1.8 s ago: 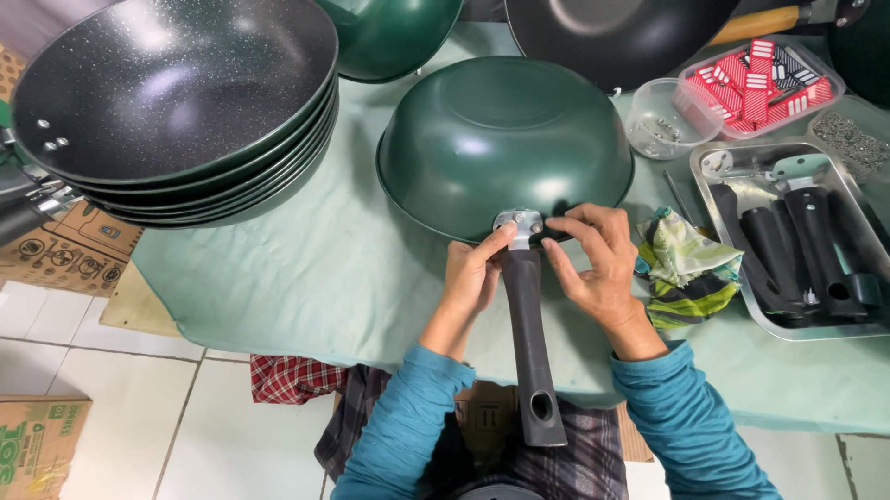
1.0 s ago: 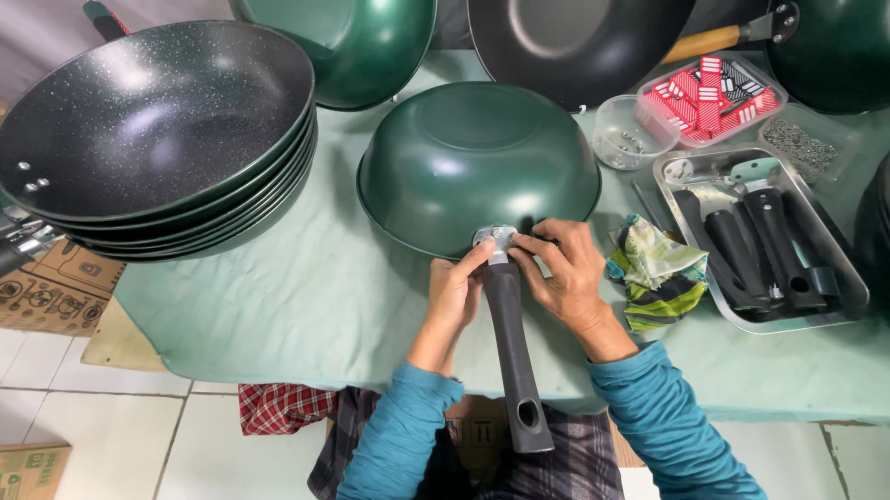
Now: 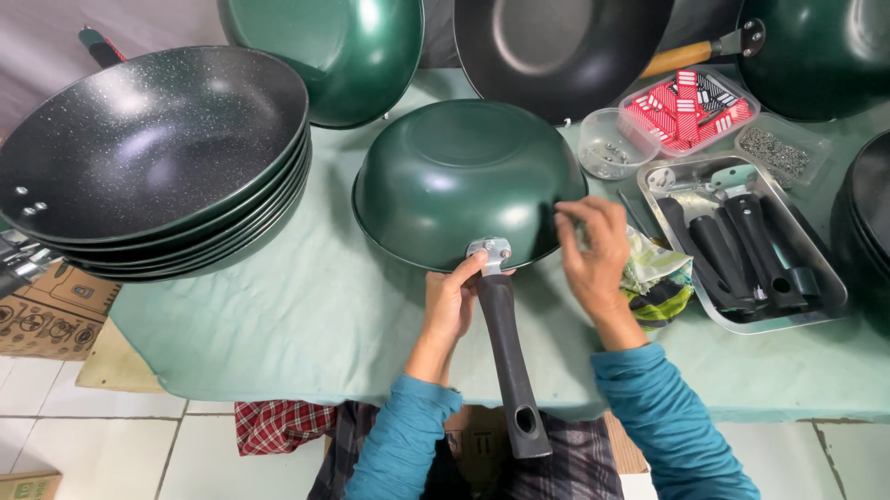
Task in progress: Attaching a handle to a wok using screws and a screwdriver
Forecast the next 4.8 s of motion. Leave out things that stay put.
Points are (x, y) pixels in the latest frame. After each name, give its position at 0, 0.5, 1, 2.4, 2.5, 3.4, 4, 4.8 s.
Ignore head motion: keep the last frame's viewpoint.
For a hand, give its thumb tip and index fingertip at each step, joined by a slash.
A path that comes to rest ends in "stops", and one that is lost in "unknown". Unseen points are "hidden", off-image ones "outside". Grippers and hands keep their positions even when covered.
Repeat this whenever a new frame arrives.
right hand: (561, 213)/(563, 204) (609, 134)/(622, 145) (598, 145)/(625, 145) (605, 148)/(603, 145) (610, 142)/(604, 134) (611, 149)/(611, 142) (605, 150)/(605, 148) (561, 248)/(567, 239)

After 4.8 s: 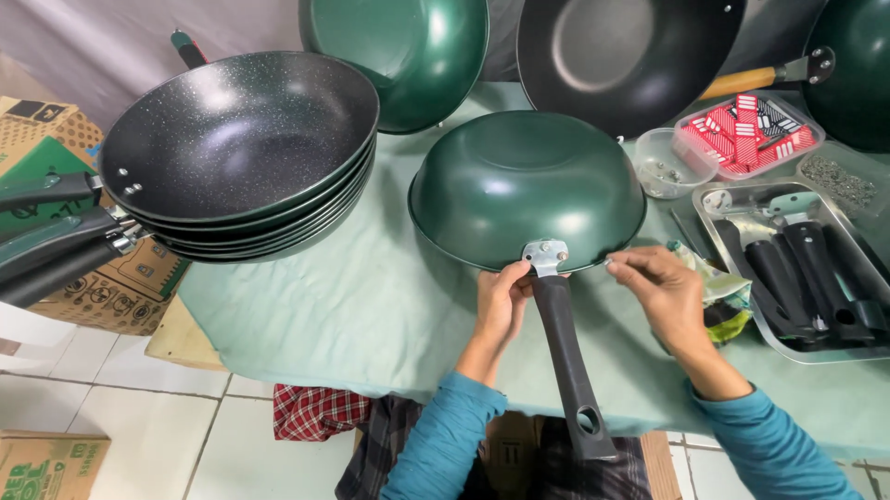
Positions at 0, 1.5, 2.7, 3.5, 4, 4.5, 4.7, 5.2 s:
green wok with dark handle: (527, 192) (529, 193) (514, 191) stops
small metal screw: (606, 260) hidden (536, 244) (539, 242) hidden hidden hidden hidden
left hand: (539, 260)/(541, 257) (539, 264)/(532, 253) (521, 258)/(507, 248) (522, 259)/(511, 246) stops
right hand: (608, 266)/(615, 258) (542, 275)/(543, 251) (559, 314)/(554, 308) (546, 251)/(544, 237) (527, 257)/(520, 251) (523, 261)/(528, 257) stops

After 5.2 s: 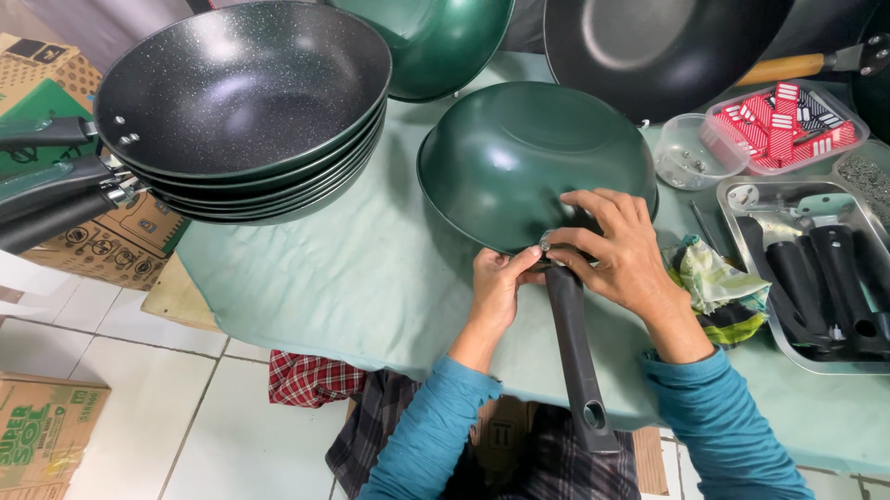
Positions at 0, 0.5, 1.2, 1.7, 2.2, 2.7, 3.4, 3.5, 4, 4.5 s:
right hand: (551, 247)/(553, 238) (551, 245)/(556, 240) (539, 273)/(551, 268) (536, 252)/(549, 268) (551, 240)/(555, 245) (551, 236)/(556, 240) (543, 235)/(553, 245) stops

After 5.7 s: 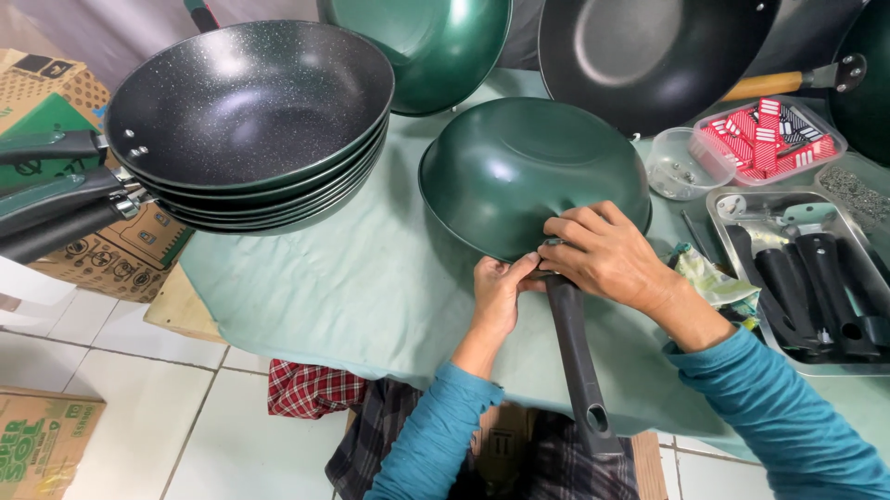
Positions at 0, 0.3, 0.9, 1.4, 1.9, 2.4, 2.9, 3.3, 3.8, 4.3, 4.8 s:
green wok with dark handle: (534, 178) (534, 178) (534, 178) (535, 179) (536, 180) (534, 182) (543, 187) (545, 191) (553, 193) (584, 142) (587, 169)
left hand: (543, 255)/(538, 244) (544, 256)/(539, 244) (541, 254)/(536, 243) (542, 254)/(537, 244) (543, 253)/(538, 243) (534, 251)/(526, 244) (545, 258)/(539, 249) (486, 296)/(480, 276) (469, 239)/(494, 195) (443, 193)/(444, 139) (486, 235)/(476, 213)
right hand: (537, 257)/(547, 252) (543, 253)/(554, 254) (586, 235)/(569, 253) (586, 239)/(552, 255) (545, 250)/(548, 250) (634, 241)/(636, 234) (635, 252)/(637, 242) (628, 260)/(631, 237) (656, 254)/(652, 239) (638, 251)/(639, 233) (641, 256)/(667, 229)

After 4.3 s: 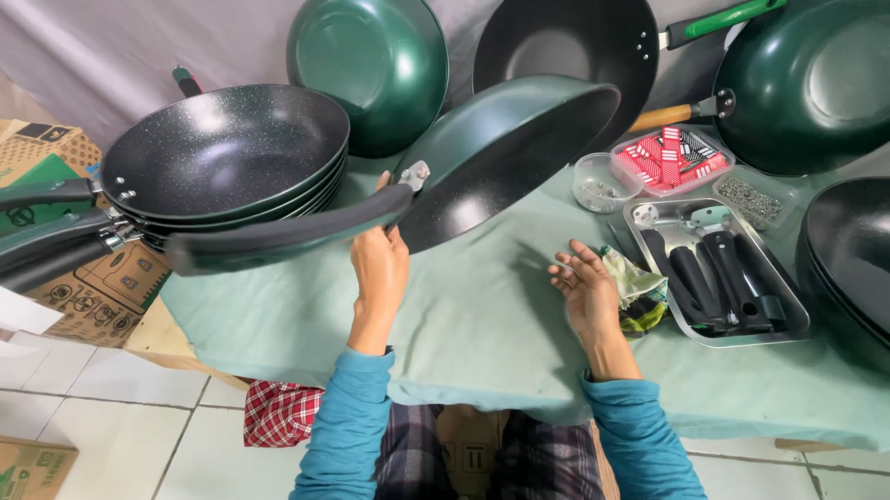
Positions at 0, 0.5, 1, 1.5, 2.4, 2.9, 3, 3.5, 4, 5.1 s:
green wok with dark handle: (498, 164) (518, 191) (499, 209) (504, 218) (498, 235) (497, 236) (492, 231) (492, 231) (492, 231) (500, 232)
yellow-handled screwdriver: (617, 240) (617, 240) (617, 240) (617, 240) (631, 247) (627, 249) (630, 250) (659, 220) (534, 240) (495, 223)
left hand: (386, 215)/(382, 168) (431, 251)/(423, 234) (423, 252)/(422, 247) (422, 249)/(416, 246) (432, 289)/(432, 290) (425, 267)/(427, 277) (430, 280)/(445, 296) (536, 328)/(547, 315) (537, 248)/(531, 221) (390, 237)/(379, 232)
right hand: (573, 259)/(573, 244) (578, 265)/(598, 240) (577, 271)/(569, 255) (637, 285)/(644, 263) (642, 266)/(635, 275) (645, 264)/(640, 270) (643, 263)/(647, 269) (655, 235)/(666, 236) (544, 243)/(537, 236) (520, 232)/(518, 215)

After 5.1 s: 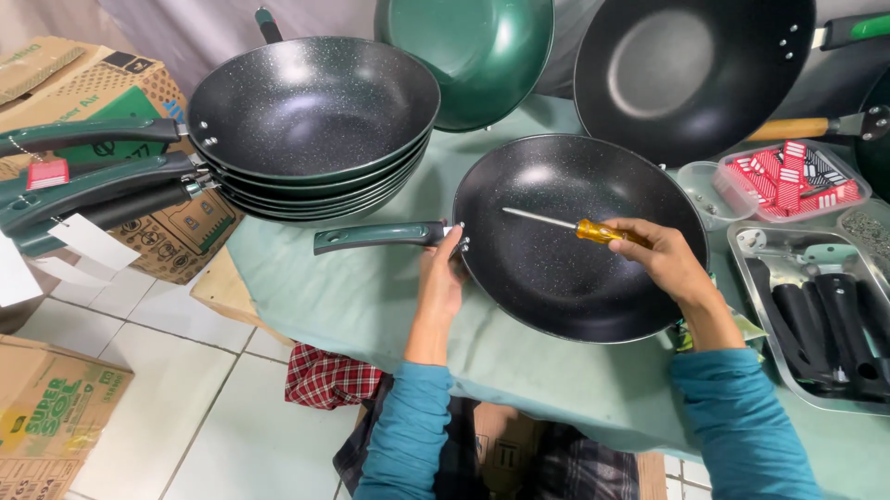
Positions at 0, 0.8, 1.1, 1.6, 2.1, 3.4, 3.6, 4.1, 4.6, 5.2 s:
green wok with dark handle: (578, 237) (594, 226) (602, 221) (602, 217) (604, 206) (615, 197) (616, 194) (605, 179) stops
yellow-handled screwdriver: (578, 228) (598, 238) (593, 238) (594, 235) (590, 199) (576, 203) (577, 201) (568, 198) stops
left hand: (463, 226)/(448, 217) (488, 222)/(473, 185) (498, 204)/(477, 160) (498, 223)/(488, 165) (493, 218)/(489, 166) (489, 224)/(490, 170) (489, 225)/(483, 164) (483, 220)/(478, 163) (485, 223)/(485, 164) (482, 222)/(480, 156)
right hand: (606, 242)/(604, 223) (619, 257)/(621, 237) (612, 257)/(616, 239) (611, 256)/(616, 236) (612, 222)/(619, 204) (624, 223)/(653, 214) (641, 226)/(661, 194) (642, 224)/(651, 204) (656, 221)/(658, 207) (652, 223)/(656, 208)

